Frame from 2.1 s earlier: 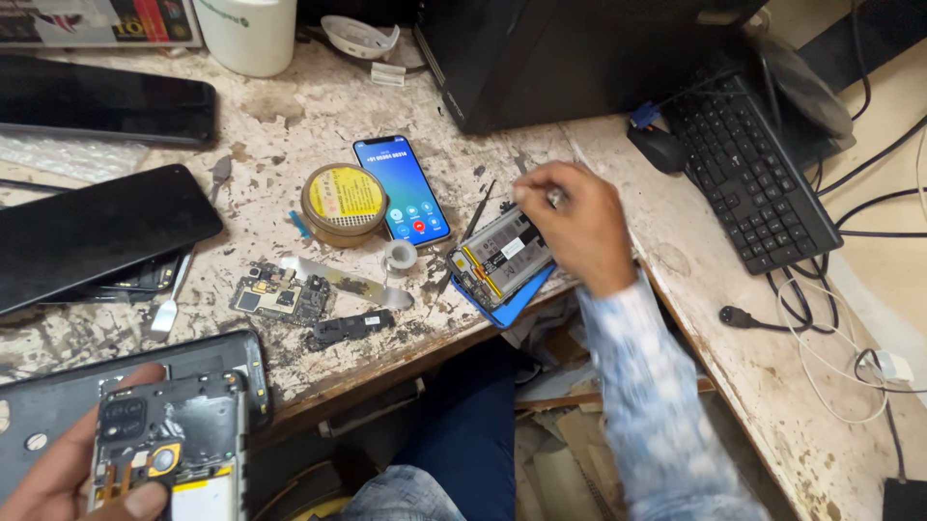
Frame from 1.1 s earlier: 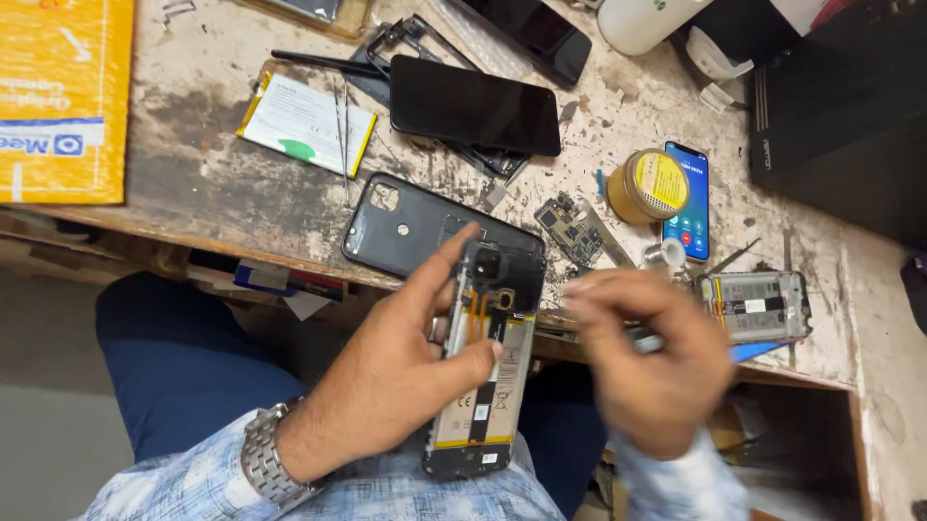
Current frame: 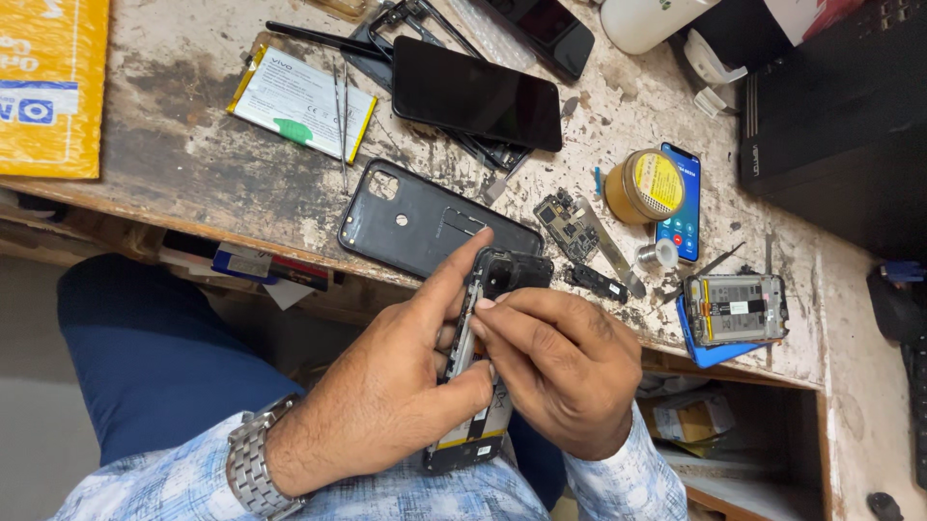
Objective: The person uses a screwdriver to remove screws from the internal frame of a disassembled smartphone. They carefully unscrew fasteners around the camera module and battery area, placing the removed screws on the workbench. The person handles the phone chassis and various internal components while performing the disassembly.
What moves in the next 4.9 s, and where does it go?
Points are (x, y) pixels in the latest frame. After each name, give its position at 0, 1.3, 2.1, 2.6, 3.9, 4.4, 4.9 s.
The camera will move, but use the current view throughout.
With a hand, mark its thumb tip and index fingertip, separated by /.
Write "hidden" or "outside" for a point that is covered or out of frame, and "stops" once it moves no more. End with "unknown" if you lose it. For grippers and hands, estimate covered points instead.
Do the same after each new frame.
opened Mi phone with camera module and battery: (482, 365) (441, 351) (433, 366) (420, 363) (429, 388) (434, 381) (442, 380)
silver precision screwdriver: hidden (651, 317) (625, 337) (650, 348) hidden (552, 287) (566, 288)
left hand: (484, 376)/(486, 225) (428, 349)/(413, 202) (414, 303)/(447, 252) (402, 294)/(427, 254) (422, 338)/(460, 260) (426, 334)/(457, 261) (430, 331)/(463, 261)
right hand: (476, 320)/(490, 302) (715, 284)/(686, 275) (574, 298)/(576, 281) (714, 322)/(684, 287) (459, 324)/(445, 303) (497, 284)/(483, 257) (510, 269)/(504, 258)

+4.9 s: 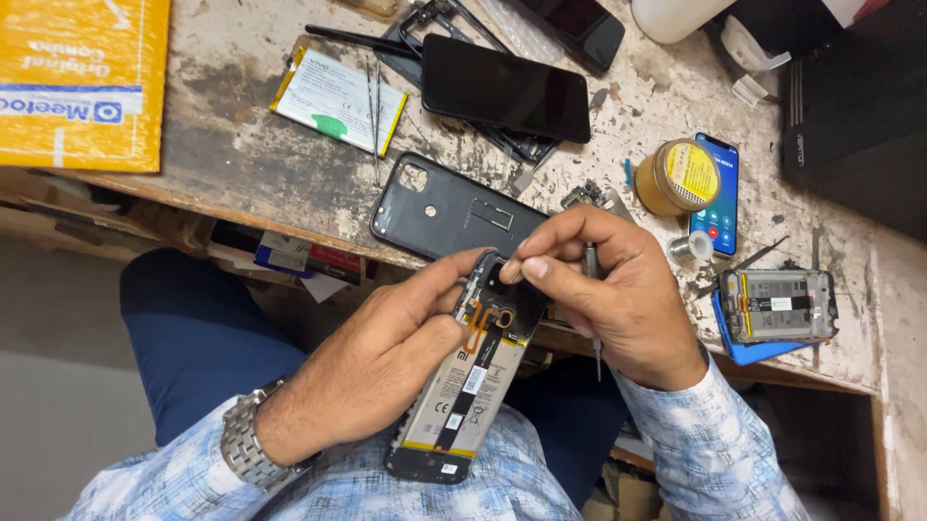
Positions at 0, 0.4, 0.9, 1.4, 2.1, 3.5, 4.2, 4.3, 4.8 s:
opened Mi phone with camera module and battery: (469, 370) (493, 345) (502, 337) (495, 342) (493, 340) (428, 301) (440, 312) (442, 310) (447, 324)
silver precision screwdriver: (592, 282) (602, 272) (589, 272) (586, 282) (587, 286) (661, 283) (620, 259) (634, 267) (572, 283)
left hand: (458, 322)/(491, 256) (474, 312)/(502, 235) (485, 306)/(505, 224) (488, 290)/(500, 227) (488, 286)/(499, 228) (395, 256)/(393, 145) (419, 274)/(429, 159) (427, 267)/(445, 173) (461, 267)/(476, 256)
right hand: (537, 263)/(531, 253) (529, 272)/(527, 262) (513, 274)/(514, 268) (509, 276)/(513, 261) (505, 277)/(528, 250) (636, 287)/(689, 263) (601, 260)/(653, 236) (616, 269)/(677, 249) (562, 294)/(628, 263)

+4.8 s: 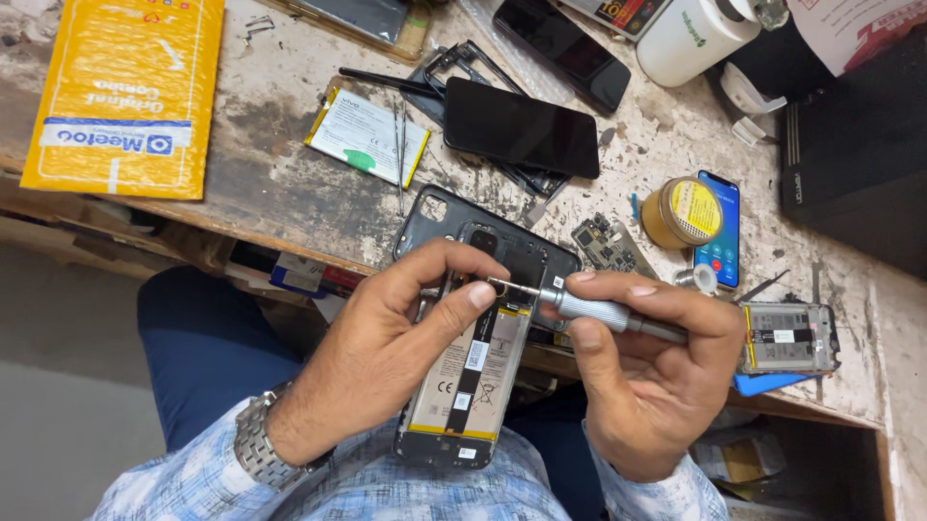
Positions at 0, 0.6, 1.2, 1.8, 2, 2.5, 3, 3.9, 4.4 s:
opened Mi phone with camera module and battery: (472, 347) (471, 347) (459, 358) (465, 359) (469, 359) (482, 355) (483, 359) (496, 354) (519, 363)
silver precision screwdriver: (594, 311) (591, 322) (577, 313) (538, 315) (536, 308) (562, 306) (559, 310) (550, 298) hidden
left hand: (488, 293)/(500, 282) (485, 292)/(494, 286) (468, 287)/(472, 197) (472, 295)/(472, 203) (474, 298)/(473, 200) (486, 293)/(485, 193) (488, 303)/(486, 199) (493, 295)/(494, 191) (512, 298)/(518, 202)
right hand: (583, 321)/(649, 294) (577, 332)/(638, 305) (563, 326)/(618, 303) (542, 330)/(572, 303) (532, 325)/(561, 298) (565, 336)/(588, 287) (573, 339)/(576, 290) (568, 321)/(568, 261) (647, 363)/(655, 310)

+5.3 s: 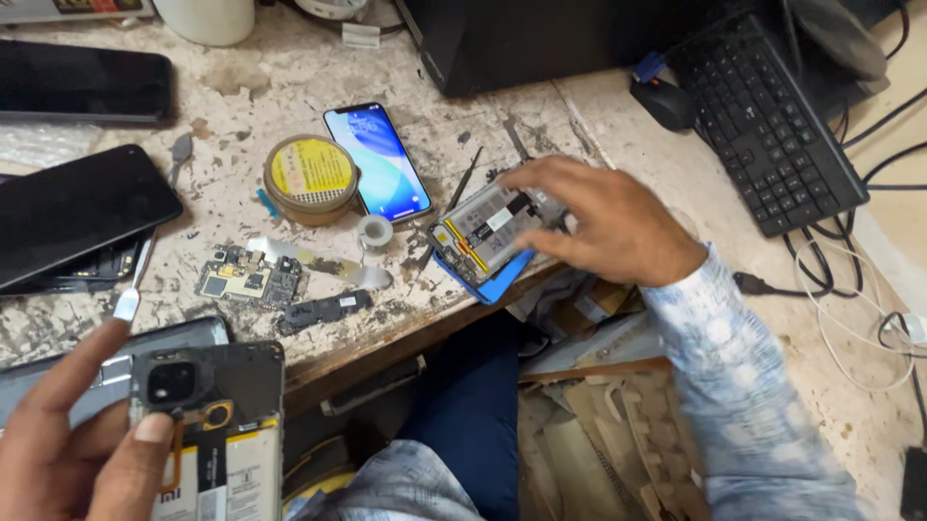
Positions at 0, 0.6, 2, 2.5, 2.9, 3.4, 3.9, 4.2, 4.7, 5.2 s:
opened Mi phone with camera module and battery: (214, 460) (205, 466) (231, 466) (248, 465) (203, 442) (227, 437) (178, 475) (178, 478) (178, 481) outside
silver precision screwdriver: hidden hidden (554, 125) (596, 158) (560, 200) (455, 287) (284, 414) (280, 418) (268, 432) (283, 412)
grey phone chassis with exposed battery: (495, 224) (487, 226) (512, 149) (518, 160) stops
left hand: (156, 424)/(101, 345) (145, 430)/(98, 356) (171, 453)/(150, 396) (209, 455)/(173, 383) (199, 447)/(121, 358) (216, 413)/(240, 385) (160, 435)/(199, 406) (155, 432)/(196, 410) (156, 435)/(198, 412) (102, 478)/(12, 357)
right hand: (517, 244)/(504, 178) (509, 260)/(460, 189) (526, 138)/(519, 119) (598, 137)/(602, 120) (537, 209)/(557, 169) (441, 294)/(497, 248) (283, 421)/(307, 384) (282, 427)/(306, 392) (268, 443)/(290, 410) (291, 425)/(302, 395)

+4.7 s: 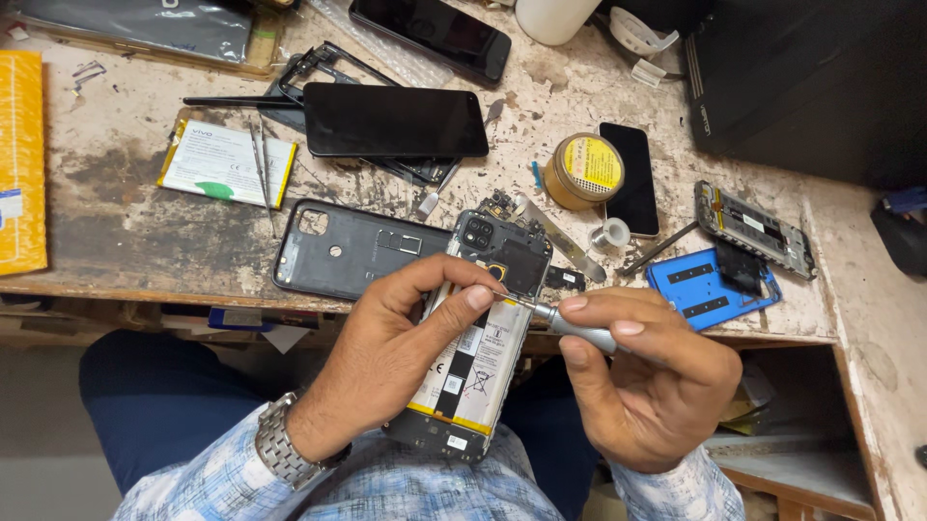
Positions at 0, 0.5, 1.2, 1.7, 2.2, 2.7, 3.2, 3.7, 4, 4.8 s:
opened Mi phone with camera module and battery: (474, 339) (465, 339) (455, 346) (461, 346) (462, 346) (463, 350) (461, 345) (460, 343) (461, 340) (466, 351)
silver precision screwdriver: (587, 331) (599, 323) (561, 327) (534, 325) (511, 321) (501, 314) (522, 317) (517, 316) (513, 308) (705, 311)
left hand: (482, 298)/(497, 298) (476, 305)/(462, 199) (459, 329)/(428, 201) (464, 334)/(436, 211) (462, 335)/(435, 209) (459, 334)/(436, 211) (460, 326)/(435, 205) (457, 327)/(431, 204) (458, 322)/(428, 199) (462, 330)/(431, 209)
right hand: (565, 342)/(632, 320) (587, 337)/(641, 314) (553, 337)/(600, 316) (529, 338)/(568, 317) (518, 338)/(541, 324) (523, 354)/(516, 345) (533, 342)/(541, 299) (518, 338)/(539, 289) (512, 337)/(531, 292) (517, 338)/(509, 302)

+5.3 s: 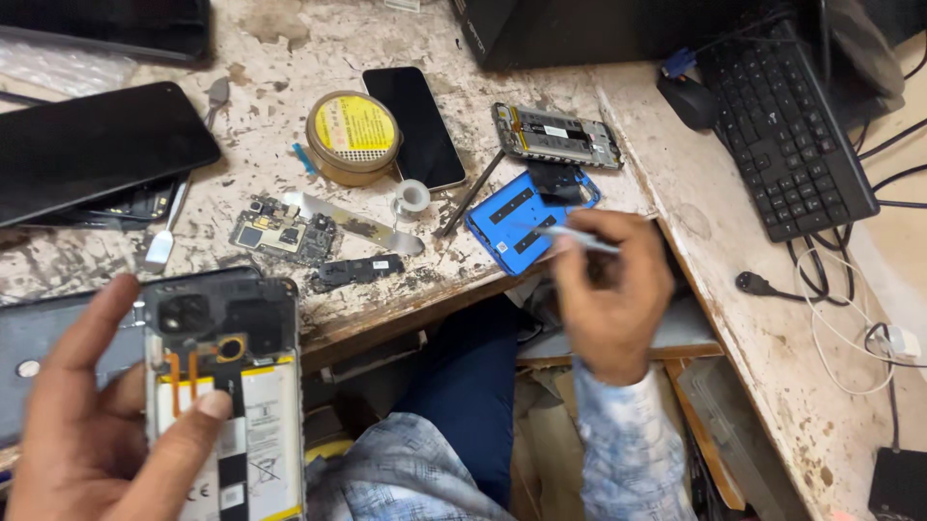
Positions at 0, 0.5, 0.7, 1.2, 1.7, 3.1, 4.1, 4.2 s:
opened Mi phone with camera module and battery: (226, 412) (239, 398) (242, 408) (231, 424) (224, 428) (226, 453) (229, 449) (240, 455)
silver precision screwdriver: (587, 240) (592, 230) (590, 228) (374, 352) (352, 367) (294, 360) (265, 364) (282, 360)
left hand: (212, 400)/(120, 291) (235, 381)/(168, 274) (241, 385)/(183, 275) (233, 399)/(251, 358) (215, 397)/(240, 376) (215, 434)/(112, 296) (216, 429)/(105, 297) (234, 436)/(130, 296)
right hand: (563, 235)/(579, 218) (580, 225)/(598, 208) (582, 217)/(601, 204) (376, 362)/(411, 329) (356, 374)/(384, 340) (320, 368)/(317, 360) (296, 384)/(238, 341) (286, 368)/(231, 309)

